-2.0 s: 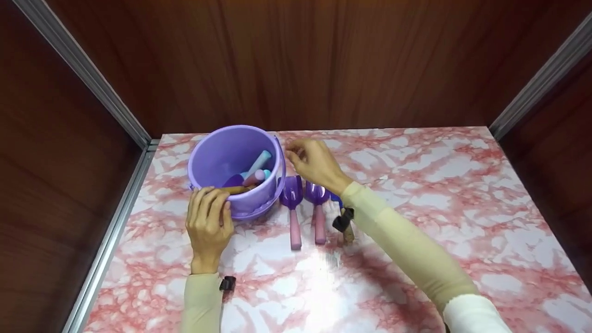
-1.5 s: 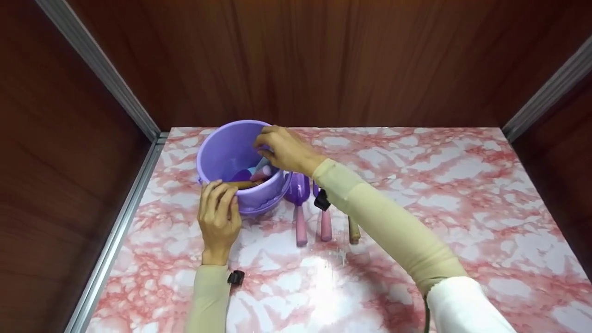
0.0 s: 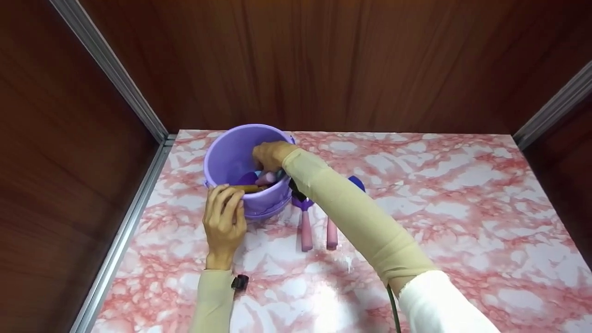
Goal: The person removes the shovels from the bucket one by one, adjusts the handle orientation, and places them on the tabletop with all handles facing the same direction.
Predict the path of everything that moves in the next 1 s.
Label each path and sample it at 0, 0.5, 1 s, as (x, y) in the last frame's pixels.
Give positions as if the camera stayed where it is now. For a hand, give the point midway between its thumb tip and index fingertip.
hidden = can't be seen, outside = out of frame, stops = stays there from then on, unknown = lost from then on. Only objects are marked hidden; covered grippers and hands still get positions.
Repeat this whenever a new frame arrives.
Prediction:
light blue square-bladed shovel: (260, 172) (261, 165) (266, 157)
right hand: (266, 176) (268, 167) (281, 145)

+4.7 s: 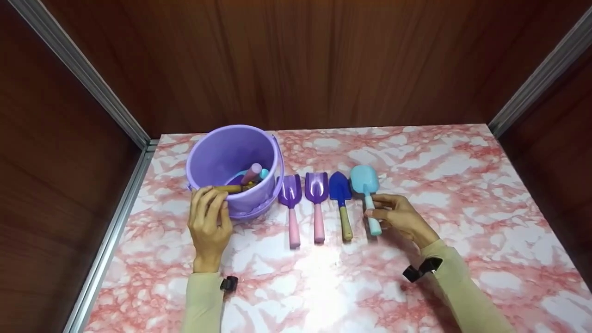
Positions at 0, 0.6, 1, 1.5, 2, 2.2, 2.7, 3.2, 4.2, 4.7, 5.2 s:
light blue square-bladed shovel: (367, 196) (366, 196) (366, 197) (365, 199) (363, 199) (363, 200) (363, 199) (370, 211) stops
right hand: (371, 202) (370, 203) (371, 202) (371, 205) (366, 204) (362, 203) (365, 206) (354, 185) (268, 145) (251, 173) (245, 171)

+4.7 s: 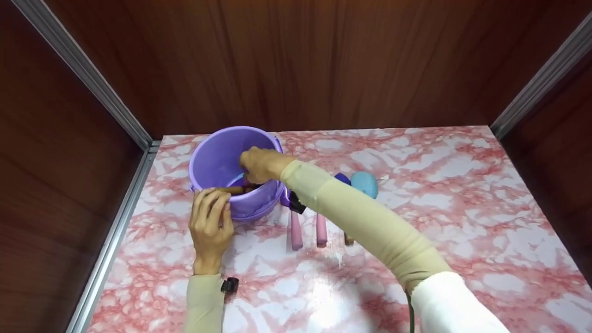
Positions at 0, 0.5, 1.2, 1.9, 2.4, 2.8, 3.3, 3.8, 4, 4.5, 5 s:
purple pointed shovel with pink handle: (247, 180) (248, 179) (248, 178) (247, 155) (264, 145) (278, 144) (298, 147) (323, 152) (333, 155) (353, 165) (371, 178)
right hand: (254, 174) (247, 173) (251, 165) (258, 151) (275, 151) (292, 154) (309, 155) (330, 160) (337, 163) (356, 174) (375, 184)

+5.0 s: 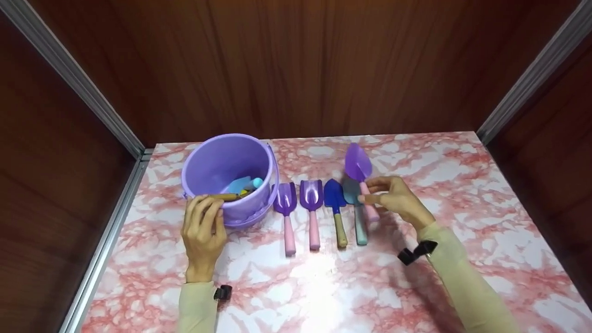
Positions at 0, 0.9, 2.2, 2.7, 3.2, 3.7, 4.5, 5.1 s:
purple pointed shovel with pink handle: (362, 183) (381, 199) (387, 214) (387, 215) (386, 215) (386, 215) (382, 209) (382, 209)
right hand: (366, 189) (383, 204) (391, 217) (390, 220) (390, 219) (391, 218) (366, 173) (301, 153)

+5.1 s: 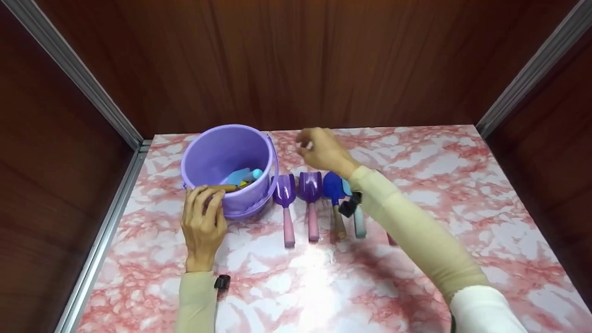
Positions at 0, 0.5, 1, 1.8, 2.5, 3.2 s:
light blue pointed trowel: (247, 177) (247, 177) (247, 177) (229, 179) (232, 171) (237, 152)
right hand: (301, 145) (254, 153) (249, 174) (242, 173) (244, 169) (249, 149)

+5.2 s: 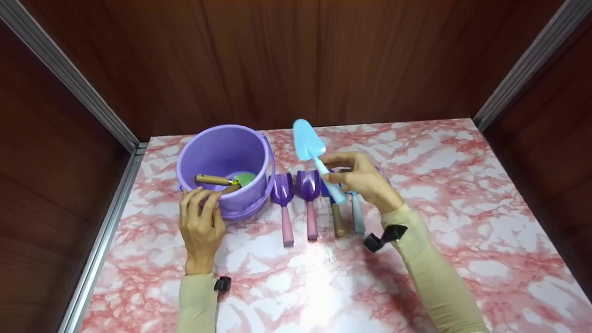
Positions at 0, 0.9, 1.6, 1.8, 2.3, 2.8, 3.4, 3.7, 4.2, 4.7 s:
light blue pointed trowel: hidden (360, 172) (383, 181) (387, 183) (398, 191) (404, 195) stops

